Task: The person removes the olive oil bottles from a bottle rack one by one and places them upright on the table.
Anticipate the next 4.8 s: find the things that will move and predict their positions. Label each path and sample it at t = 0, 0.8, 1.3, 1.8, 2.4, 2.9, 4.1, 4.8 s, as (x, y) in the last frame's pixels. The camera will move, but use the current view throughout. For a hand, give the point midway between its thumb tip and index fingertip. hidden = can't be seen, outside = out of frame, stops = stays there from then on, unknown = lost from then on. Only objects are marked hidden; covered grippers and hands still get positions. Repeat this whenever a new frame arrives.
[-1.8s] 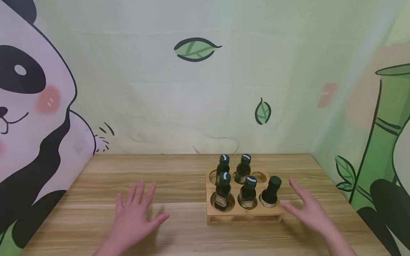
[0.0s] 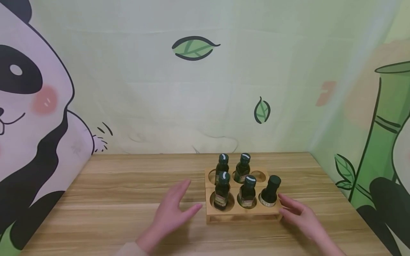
square dark olive oil bottle: (222, 191) (222, 191) (222, 191) (222, 191) (222, 191) (223, 191) (206, 177) (187, 177)
left hand: (194, 186) (208, 180) (215, 177) (221, 176) (224, 173) (224, 173) (206, 159) (187, 160)

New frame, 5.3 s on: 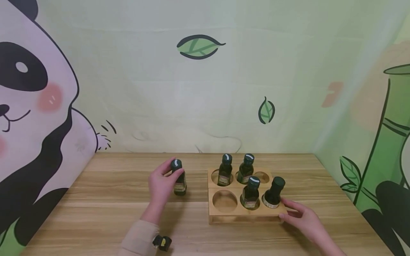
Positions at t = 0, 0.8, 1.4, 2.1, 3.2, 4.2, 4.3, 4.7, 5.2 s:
square dark olive oil bottle: (179, 178) (172, 173) stops
left hand: (179, 160) (173, 156) (173, 155) (174, 155) (167, 158) (193, 172) (196, 173) (210, 178) (226, 182)

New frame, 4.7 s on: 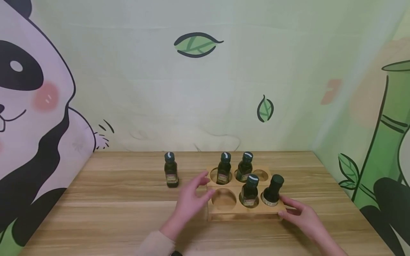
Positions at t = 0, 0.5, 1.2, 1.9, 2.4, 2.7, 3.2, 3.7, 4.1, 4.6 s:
square dark olive oil bottle: (250, 191) (250, 191) (250, 191) (250, 191) (250, 190) (251, 190) (249, 190) (249, 188) (246, 186) (232, 185)
left hand: (209, 176) (225, 181) (239, 180) (245, 176) (249, 176) (249, 175) (246, 174) (245, 168) (242, 166) (229, 166)

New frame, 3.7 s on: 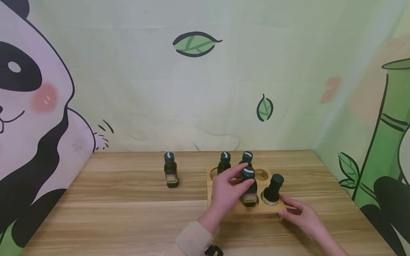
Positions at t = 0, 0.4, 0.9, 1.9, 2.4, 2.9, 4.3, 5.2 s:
square dark olive oil bottle: (249, 188) (246, 185) (231, 185) (200, 179) (186, 182) (173, 185) (155, 176) (153, 173)
left hand: (245, 168) (242, 166) (229, 166) (198, 160) (186, 163) (174, 166) (156, 159) (154, 156)

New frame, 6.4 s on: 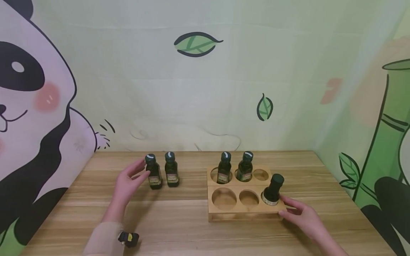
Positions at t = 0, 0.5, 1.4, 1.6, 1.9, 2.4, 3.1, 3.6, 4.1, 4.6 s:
left hand: (150, 162) (146, 169) (161, 178) (168, 180) (180, 180) (202, 182) (228, 180) (245, 178) (257, 175) (265, 174)

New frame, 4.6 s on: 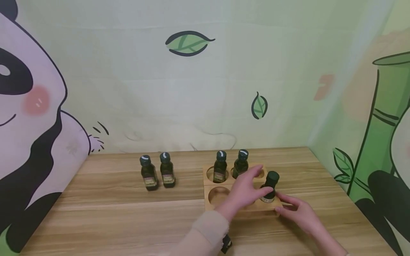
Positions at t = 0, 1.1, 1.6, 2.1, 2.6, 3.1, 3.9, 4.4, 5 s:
round dark bottle with white label: (269, 187) (269, 187) (269, 187) (270, 185) (264, 182) (246, 179) (215, 176) (198, 176) (179, 179)
left hand: (260, 172) (267, 172) (266, 172) (266, 167) (260, 163) (242, 160) (212, 158) (196, 158) (177, 161)

